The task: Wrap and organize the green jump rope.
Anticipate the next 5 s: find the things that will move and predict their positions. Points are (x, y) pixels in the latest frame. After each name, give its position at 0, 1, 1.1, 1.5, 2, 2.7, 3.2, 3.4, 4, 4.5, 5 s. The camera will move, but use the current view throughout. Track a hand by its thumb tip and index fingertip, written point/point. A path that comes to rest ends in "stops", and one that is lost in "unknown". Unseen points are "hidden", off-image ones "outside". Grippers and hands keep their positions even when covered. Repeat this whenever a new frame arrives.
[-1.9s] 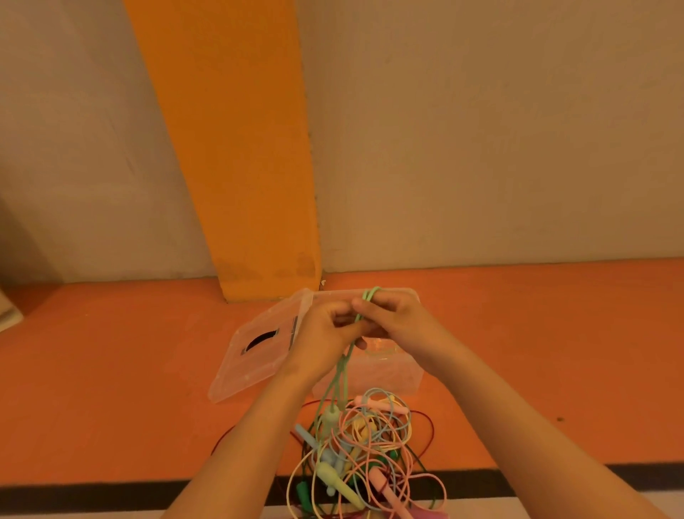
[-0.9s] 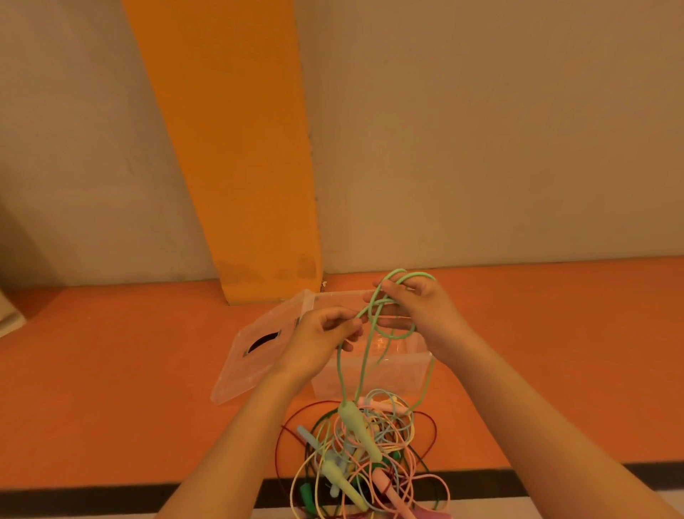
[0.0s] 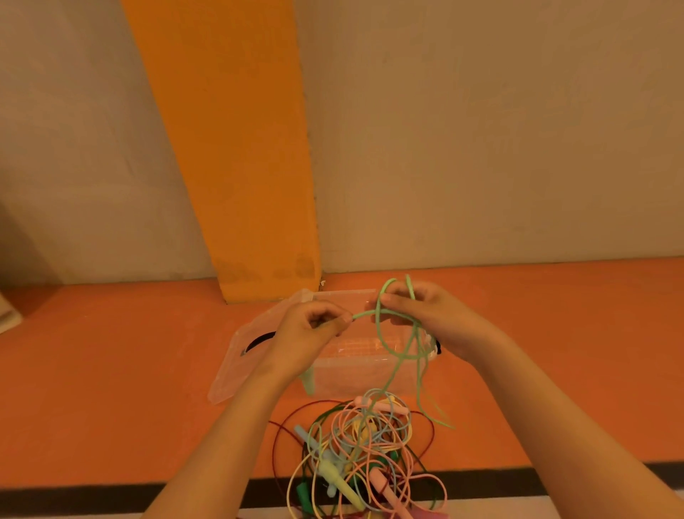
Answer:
light green jump rope: (385, 342) (363, 349) (359, 352) (362, 352) (381, 349) (381, 354) (390, 350) (385, 351) (364, 357) (371, 359) (379, 346)
left hand: (350, 317)/(356, 320) (361, 327)/(362, 319) (364, 327)/(362, 318) (364, 333)/(343, 312) (354, 309)/(355, 304) (371, 315)/(358, 302) (364, 316)/(357, 298) (358, 310)/(358, 301) (319, 302)/(322, 297) (358, 312)/(356, 304) (351, 303)/(350, 294)
right hand: (378, 297)/(368, 304) (356, 317)/(348, 323) (356, 312)/(349, 319) (356, 301)/(354, 308) (368, 299)/(368, 311) (371, 298)/(366, 303) (376, 292)/(373, 295) (390, 291)/(389, 297) (379, 307)/(379, 312) (374, 321)/(371, 325) (384, 318)/(383, 323)

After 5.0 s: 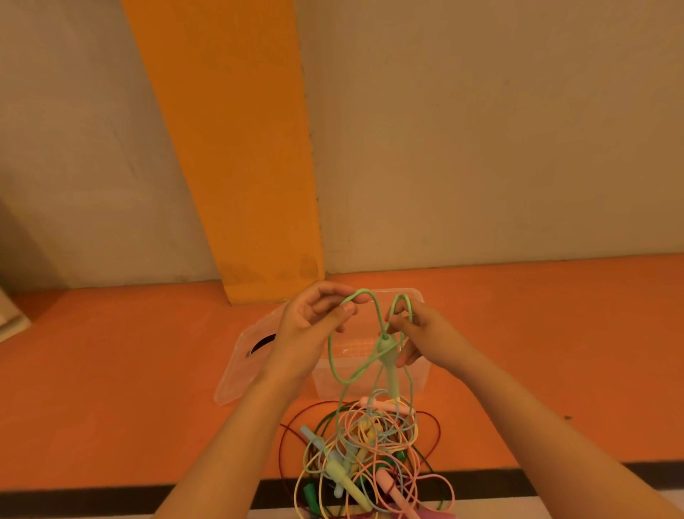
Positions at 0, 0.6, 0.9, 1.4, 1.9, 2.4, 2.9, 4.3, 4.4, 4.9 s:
light green jump rope: (385, 347) (377, 327) (368, 327) (365, 328) (367, 328) (376, 334) (384, 324) (390, 338) (394, 341) (372, 351)
left hand: (356, 304)/(355, 295) (350, 310)/(351, 311) (370, 315)/(363, 296) (381, 331)/(354, 292) (378, 334)/(360, 295) (385, 358)/(387, 315) (366, 350)/(363, 318) (386, 332)/(397, 328) (390, 335)/(402, 334) (379, 309)/(389, 313)
right hand: (389, 318)/(388, 323) (384, 294)/(386, 302) (374, 298)/(367, 305) (364, 310)/(364, 317) (366, 311)/(365, 318) (377, 293)/(375, 293) (402, 279)/(401, 283) (401, 269)/(392, 268) (402, 270)/(392, 270) (387, 292)/(370, 301)

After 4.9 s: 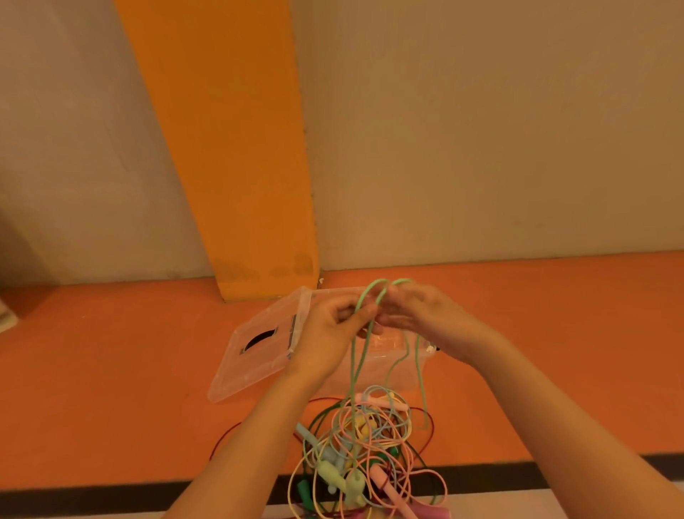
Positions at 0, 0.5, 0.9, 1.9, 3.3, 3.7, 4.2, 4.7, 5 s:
light green jump rope: (367, 348) (370, 360) (380, 360) (389, 390) (359, 386) (351, 378) (361, 372) (362, 378) (374, 379)
left hand: (374, 306)/(383, 310) (384, 323)/(390, 302) (376, 331)/(390, 336) (400, 337)/(406, 319) (378, 350)/(386, 366) (356, 313)/(369, 325) (362, 306)/(377, 310) (373, 327)/(383, 317) (387, 349)/(394, 345)
right hand: (382, 289)/(364, 298) (364, 323)/(353, 330) (385, 261)/(378, 272) (378, 316)/(373, 317) (392, 277)/(382, 288) (389, 291)/(378, 306) (369, 349)/(357, 319) (370, 329)/(369, 324) (378, 316)/(374, 304)

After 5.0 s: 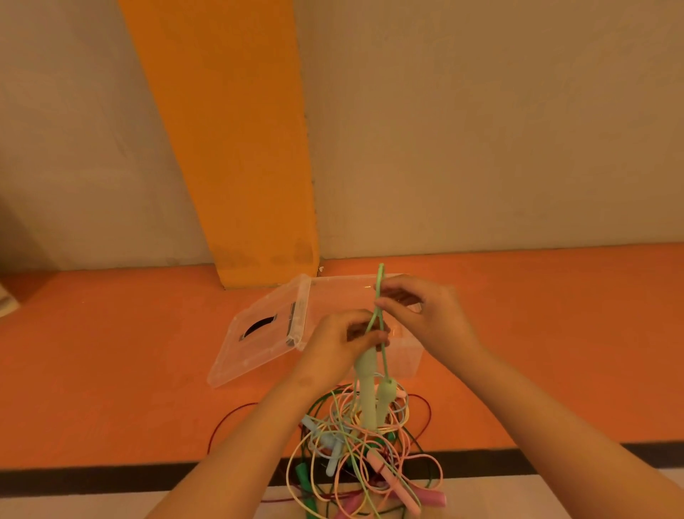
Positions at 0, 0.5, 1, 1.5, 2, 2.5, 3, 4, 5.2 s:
light green jump rope: (372, 364) (358, 357) (368, 357) (357, 350) (365, 356) (388, 325) (385, 326) (371, 322) (368, 316)
left hand: (385, 334)/(393, 330) (368, 302)/(374, 299) (376, 322)/(390, 316) (361, 300)/(371, 320) (373, 308)/(376, 322) (393, 357)/(393, 326) (388, 346)/(387, 318) (386, 340)/(377, 312) (377, 316)/(375, 341)
right hand: (377, 301)/(374, 289) (362, 331)/(362, 326) (370, 292)/(370, 288) (368, 297)/(367, 280) (367, 295)/(370, 304) (409, 246)/(403, 251) (398, 269)/(401, 276) (367, 303)/(365, 289) (375, 287)/(365, 283)

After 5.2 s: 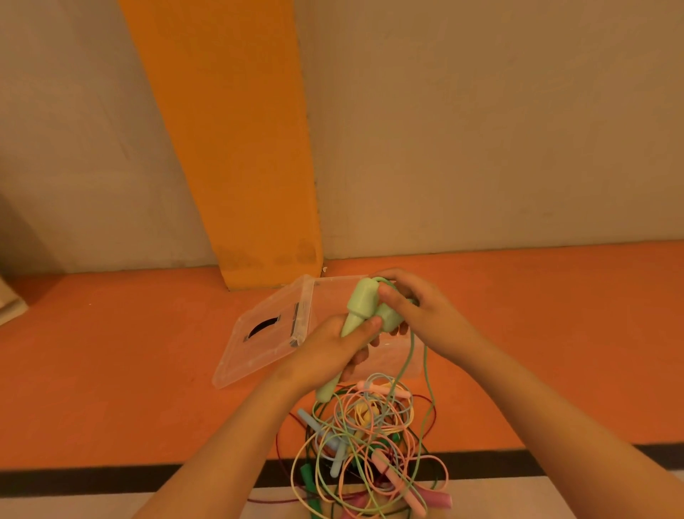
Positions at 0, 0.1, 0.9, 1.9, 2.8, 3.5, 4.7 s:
light green jump rope: (370, 318) (370, 318) (375, 309) (356, 296) (360, 293) (369, 288) (394, 282)
left hand: (378, 317)/(377, 343) (381, 320)/(377, 345) (393, 339)/(385, 316) (382, 305)/(386, 300) (381, 311)/(386, 306) (391, 321)/(390, 294) (413, 335)/(412, 291)
right hand: (376, 289)/(366, 284) (375, 288)/(367, 285) (370, 301)/(378, 296) (375, 277)/(365, 295) (379, 287)/(379, 289) (347, 303)/(362, 292) (375, 278)/(365, 277)

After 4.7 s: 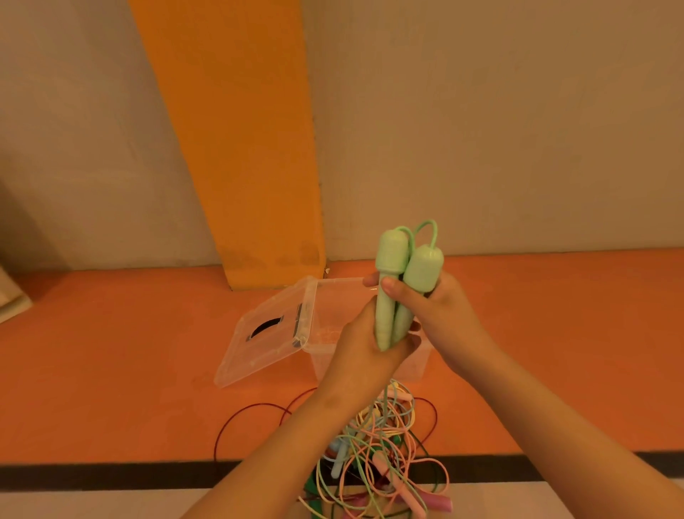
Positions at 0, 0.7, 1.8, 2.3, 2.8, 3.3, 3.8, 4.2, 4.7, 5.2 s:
light green jump rope: (401, 284) (398, 294) (338, 267) (348, 267) (351, 273) (372, 287) (385, 319) (410, 360) (435, 360) (433, 353)
left hand: (418, 336)/(418, 293) (419, 334)/(425, 313) (358, 290)/(365, 283) (359, 288)/(363, 288) (361, 298)/(361, 307) (389, 327)/(375, 337) (385, 344)/(367, 358) (396, 374)/(371, 368) (416, 373)/(399, 362) (429, 371)/(416, 321)
right hand: (382, 279)/(372, 279) (379, 298)/(371, 292) (381, 296)/(369, 274) (367, 308)/(358, 299) (379, 308)/(369, 301) (371, 316)/(365, 317) (378, 336)/(385, 302) (398, 340)/(409, 321) (413, 334)/(414, 324) (414, 332)/(420, 323)

